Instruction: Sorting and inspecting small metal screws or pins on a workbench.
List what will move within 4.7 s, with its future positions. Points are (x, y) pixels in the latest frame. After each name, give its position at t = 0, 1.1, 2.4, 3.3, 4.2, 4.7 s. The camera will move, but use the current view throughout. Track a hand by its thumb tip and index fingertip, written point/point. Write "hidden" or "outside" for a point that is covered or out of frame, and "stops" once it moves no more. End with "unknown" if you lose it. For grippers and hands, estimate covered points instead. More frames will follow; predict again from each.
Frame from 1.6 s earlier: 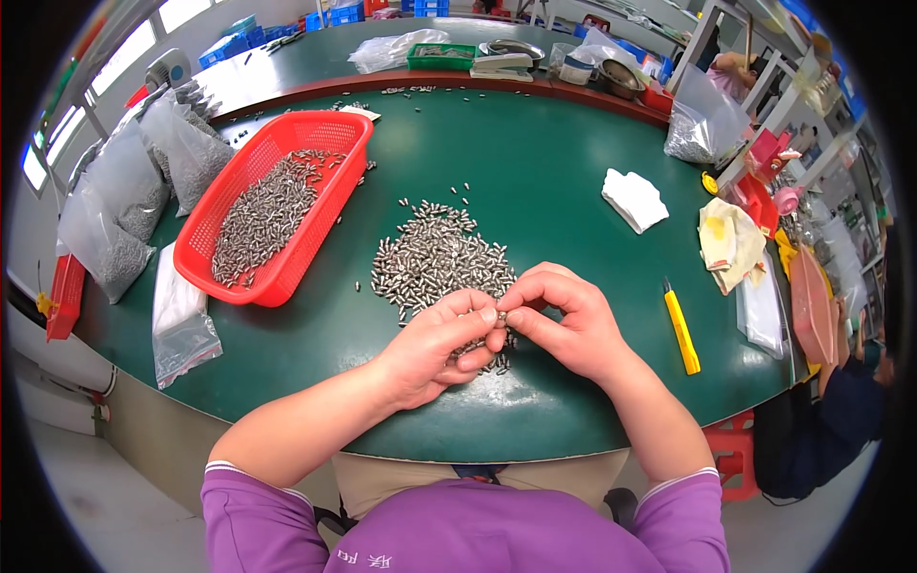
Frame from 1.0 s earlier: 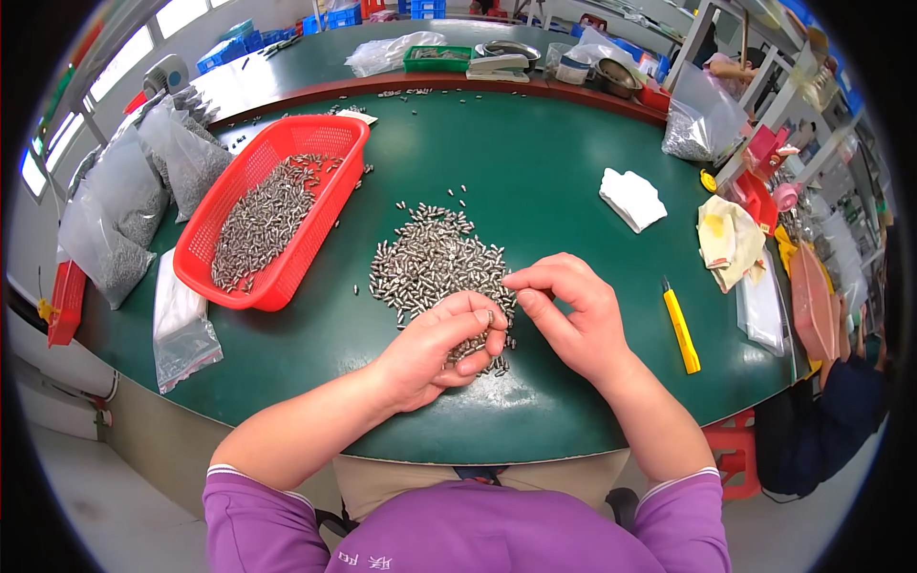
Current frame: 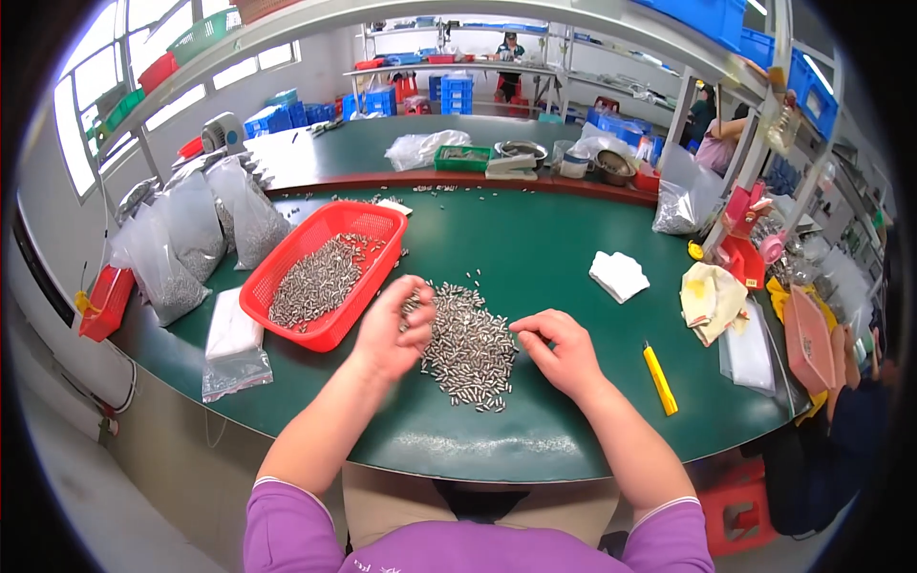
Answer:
left hand: (407, 276)/(415, 281) (415, 326)/(417, 302) (428, 329)/(432, 306) (483, 372)/(487, 374) (473, 364)/(487, 380) (477, 372)/(489, 376)
right hand: (523, 335)/(519, 330) (530, 322)/(525, 317) (535, 329)/(532, 323) (500, 371)/(498, 364) (531, 358)/(527, 347) (522, 371)/(524, 364)

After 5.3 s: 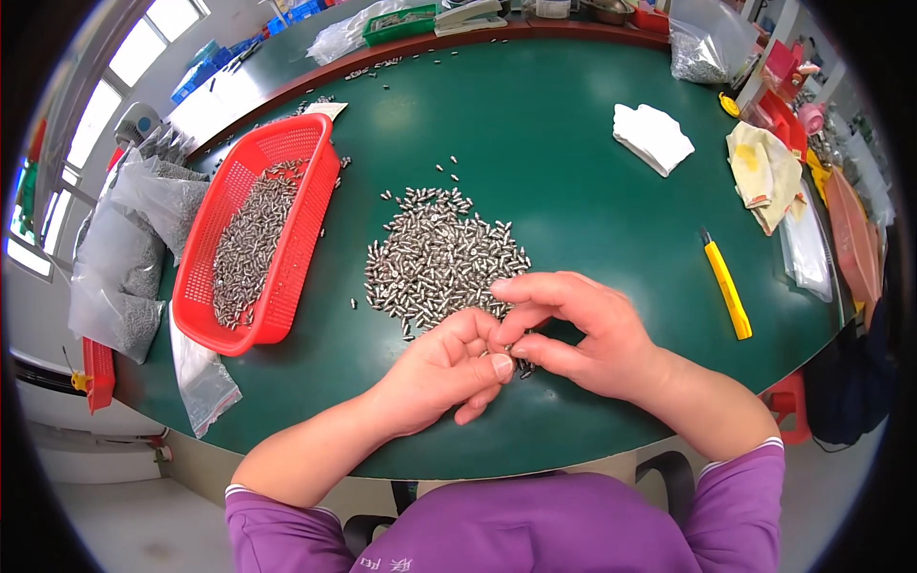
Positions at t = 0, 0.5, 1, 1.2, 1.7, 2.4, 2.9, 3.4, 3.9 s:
small metal pin: (509, 350) (476, 355) hidden hidden hidden hidden hidden hidden hidden
small metal pin: hidden hidden hidden (522, 345) (511, 349) (475, 359) hidden hidden hidden
small metal pin: hidden hidden hidden hidden hidden hidden (511, 351) (481, 359) hidden
left hand: (503, 353)/(506, 347) (473, 318)/(504, 342) (480, 323)/(502, 341) (498, 351)/(509, 349) unknown
right hand: (523, 343)/(504, 291) (556, 323)/(549, 311) (550, 340)/(551, 329) (540, 345)/(544, 332) (524, 351)/(518, 334) (548, 322)/(544, 312) (520, 353)/(515, 342) (548, 314)/(542, 306) (542, 322)/(542, 311)

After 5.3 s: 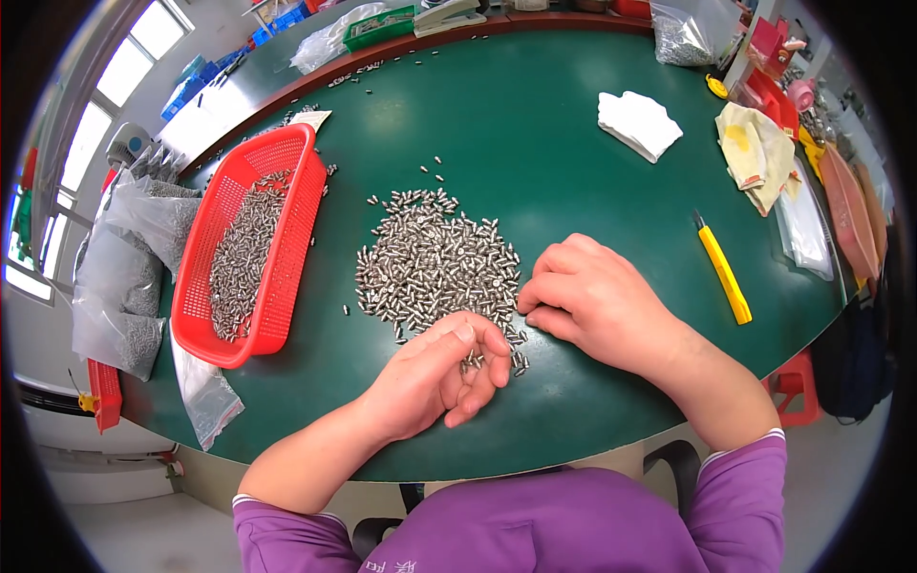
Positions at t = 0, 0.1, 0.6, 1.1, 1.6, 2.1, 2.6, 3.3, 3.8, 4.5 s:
small metal pin: hidden hidden hidden hidden hidden (513, 338) (506, 341) (489, 347) hidden hidden
left hand: (468, 321)/(501, 349) (468, 323)/(500, 348) (489, 348)/(497, 344) (485, 341)/(503, 351) (468, 321)/(505, 346) (477, 332)/(501, 341) (489, 348)/(497, 344) (482, 341)/(502, 349) (473, 330)/(504, 341) (493, 351)/(502, 350)
right hand: (543, 316)/(540, 309) (543, 317)/(540, 309) (515, 349)/(510, 332) (522, 320)/(508, 301) (539, 311)/(535, 295) (523, 330)/(522, 318) (519, 341)/(502, 325) (529, 300)/(514, 279) (544, 301)/(537, 290) (507, 351)/(497, 344)

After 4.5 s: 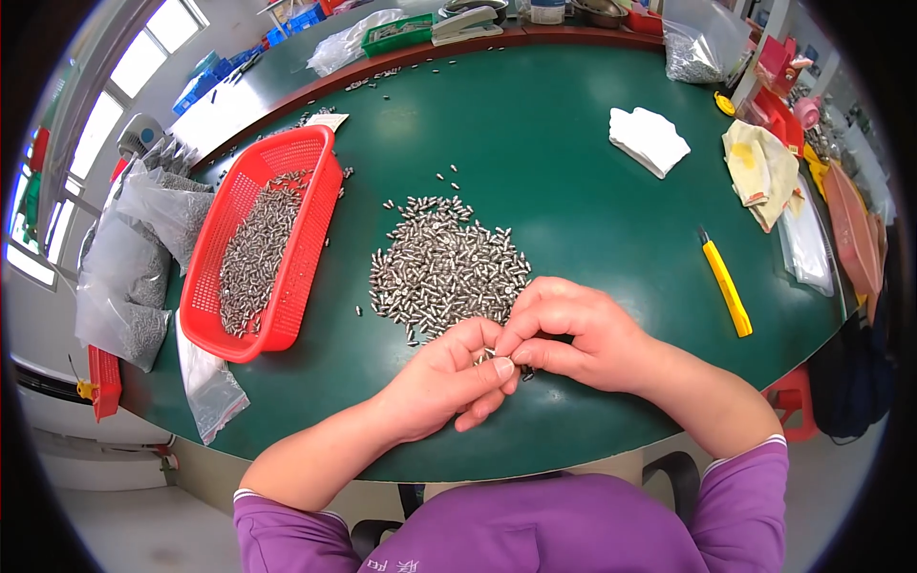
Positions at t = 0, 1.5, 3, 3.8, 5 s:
left hand: (504, 355)/(513, 354) (489, 338)/(510, 346) (488, 338)/(512, 350) (500, 349)/(515, 354) (500, 353)/(509, 349)
right hand: (518, 355)/(509, 348) (541, 325)/(543, 312) (544, 325)/(542, 316) (528, 330)/(518, 320) (530, 352)/(530, 336)

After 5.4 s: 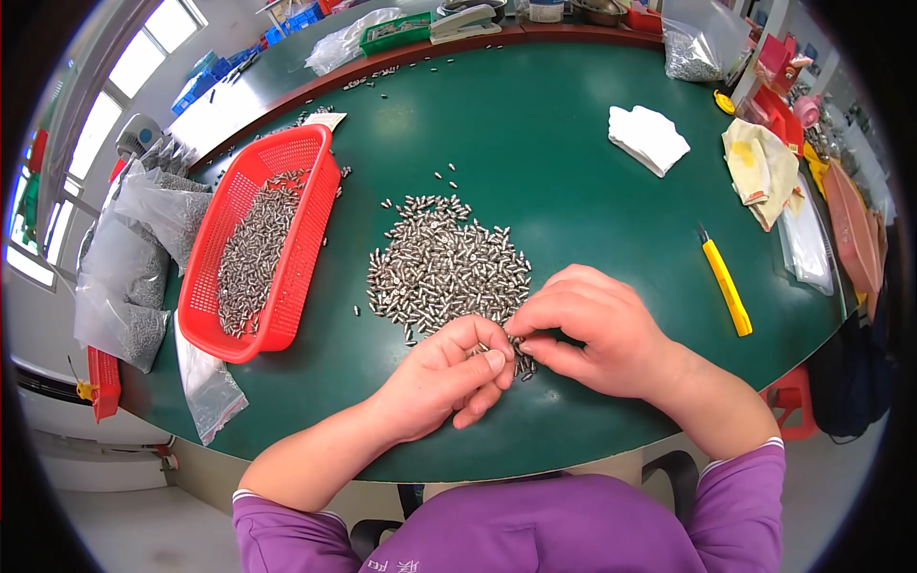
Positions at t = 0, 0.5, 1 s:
small metal pin: (514, 342) (508, 357) (494, 347)
left hand: (500, 352)/(506, 351) (505, 358)/(511, 353) (487, 333)/(511, 352)
right hand: (531, 347)/(520, 328) (523, 356)/(509, 337) (544, 322)/(533, 311)

